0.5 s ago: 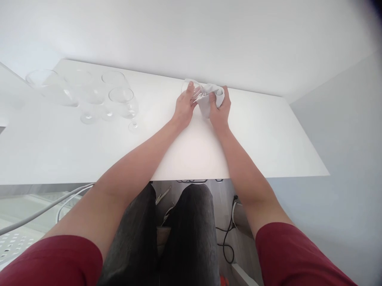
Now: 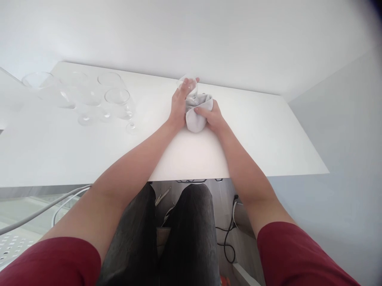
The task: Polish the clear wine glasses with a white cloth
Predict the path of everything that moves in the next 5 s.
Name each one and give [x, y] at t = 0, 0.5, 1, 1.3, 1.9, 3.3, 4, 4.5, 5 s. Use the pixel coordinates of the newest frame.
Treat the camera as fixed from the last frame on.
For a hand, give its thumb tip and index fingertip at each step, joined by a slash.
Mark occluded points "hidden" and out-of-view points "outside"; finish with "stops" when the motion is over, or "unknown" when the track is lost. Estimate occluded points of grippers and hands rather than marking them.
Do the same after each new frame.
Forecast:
white cloth: [198, 114] [211, 102] [210, 103] [208, 99] [217, 92] [225, 93] [204, 107] [189, 115] [193, 105]
left hand: [186, 77]/[197, 82] [178, 76]/[193, 84] [182, 79]/[192, 87] [173, 79]/[185, 84] [191, 82]/[193, 85] [185, 80]/[192, 87] [199, 84]/[200, 89] [196, 83]/[195, 80] [187, 82]/[188, 79]
right hand: [198, 104]/[199, 101] [223, 91]/[205, 95] [220, 87]/[210, 91] [220, 88]/[209, 90] [226, 82]/[211, 89] [219, 90]/[214, 92] [198, 105]/[197, 104] [190, 111]/[196, 116] [193, 107]/[195, 107]

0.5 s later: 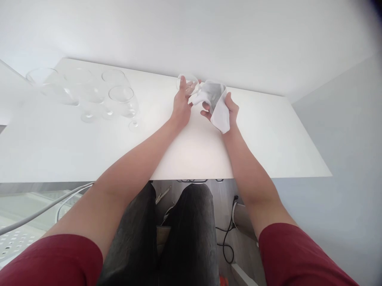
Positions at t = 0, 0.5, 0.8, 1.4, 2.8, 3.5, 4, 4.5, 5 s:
white cloth: [214, 102] [213, 103] [212, 99] [220, 92] [229, 93] [207, 107] [191, 114] [196, 105] [210, 91]
clear wine glass: [188, 85] [190, 88] [186, 85] [195, 88] [194, 88] [196, 93] [190, 90] [189, 89] [197, 88]
left hand: [181, 75]/[197, 83] [186, 78]/[195, 87] [177, 77]/[189, 84] [195, 81]/[196, 84] [188, 79]/[195, 86] [203, 83]/[204, 88] [200, 82]/[198, 79] [191, 81]/[191, 78] [197, 79]/[196, 73]
right hand: [228, 90]/[208, 95] [224, 87]/[214, 91] [224, 88]/[213, 90] [231, 82]/[214, 88] [223, 90]/[217, 92] [201, 104]/[200, 104] [192, 111]/[199, 116] [196, 106]/[198, 106] [215, 95]/[210, 89]

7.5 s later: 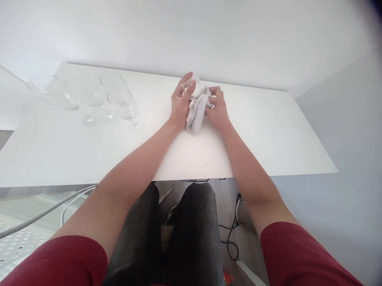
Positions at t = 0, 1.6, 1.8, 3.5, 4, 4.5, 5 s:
white cloth: [198, 110] hidden [222, 118] hidden hidden [195, 105] [210, 108]
clear wine glass: [192, 87] hidden [239, 88] [239, 82] stops
clear wine glass: [123, 105] [123, 105] [123, 105] [123, 105] [120, 106] [171, 76] [204, 92]
left hand: [193, 80]/[194, 75] [186, 79]/[197, 88] [185, 80]/[197, 90] unknown

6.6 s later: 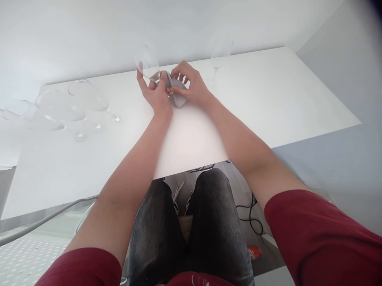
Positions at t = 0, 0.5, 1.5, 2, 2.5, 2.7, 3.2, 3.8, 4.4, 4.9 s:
white cloth: [177, 91] [177, 84] [186, 70] [187, 74] [188, 67] [193, 72] [191, 66] [173, 87] [175, 83] [177, 80]
clear wine glass: [147, 62] [153, 65] [170, 66] [175, 67] [184, 69] [191, 69] [184, 67] [164, 77] [168, 77] [170, 70]
left hand: [162, 70]/[140, 62] [162, 67]/[144, 60] [168, 62]/[172, 73] [187, 76]/[182, 76] [180, 67]/[187, 89] [178, 65]/[189, 87] [174, 68]/[183, 83] [150, 69]/[159, 71] [159, 63]/[165, 68] [157, 61]/[169, 60]
right hand: [168, 88]/[173, 79] [177, 76]/[179, 77] [189, 50]/[187, 69] [188, 64]/[190, 66] [193, 53]/[193, 61] [194, 54]/[188, 51] [194, 50]/[187, 64] [178, 84]/[167, 55] [170, 86]/[166, 55] [173, 81]/[171, 51]

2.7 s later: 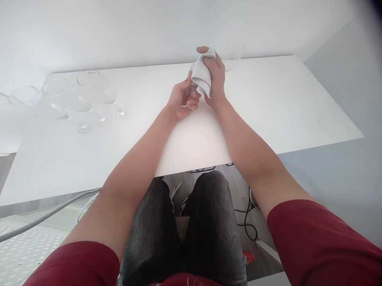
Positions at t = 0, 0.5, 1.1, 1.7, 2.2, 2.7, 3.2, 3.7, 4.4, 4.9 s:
white cloth: [202, 72] [201, 66] [181, 85] [183, 82] [186, 78] [187, 78] [186, 79] [188, 77] [193, 79] [198, 78]
clear wine glass: [201, 68] [194, 67] [173, 75] [177, 75] [179, 68] [181, 67] [179, 68] [185, 61] [187, 68] [192, 71]
left hand: [188, 64]/[197, 87] [184, 66]/[191, 82] [159, 66]/[168, 68] [169, 60]/[174, 66] [168, 58]/[179, 58] [160, 58]/[175, 52] unknown
right hand: [206, 54]/[200, 51] [207, 49]/[197, 64] [187, 83]/[178, 53] [178, 83]/[177, 53] [183, 79]/[183, 49] [185, 75]/[185, 50] [187, 75]/[185, 44] [192, 71]/[190, 43] [198, 63]/[199, 39] [201, 60]/[204, 46]

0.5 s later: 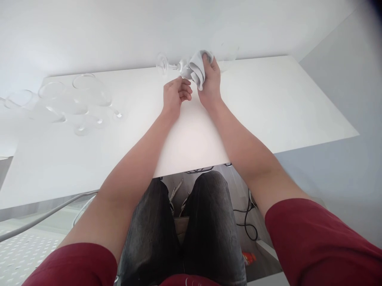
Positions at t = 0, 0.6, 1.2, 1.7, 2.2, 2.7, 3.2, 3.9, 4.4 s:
white cloth: [197, 68] [178, 87] [180, 83] [182, 80] [183, 79] [182, 81] [184, 78] [189, 80] [195, 79]
clear wine glass: [190, 68] [169, 77] [173, 76] [175, 70] [177, 69] [175, 70] [181, 64] [183, 70] [188, 73]
left hand: [180, 68]/[188, 83] [156, 68]/[165, 70] [165, 62]/[170, 68] [164, 60]/[175, 60] [156, 60]/[171, 54] unknown
right hand: [201, 51]/[193, 65] [183, 85]/[174, 55] [175, 85]/[173, 55] [179, 81]/[178, 51] [181, 77]/[180, 52] [182, 77]/[181, 47] [188, 73]/[185, 46] [194, 65]/[194, 41] [197, 61]/[200, 48]

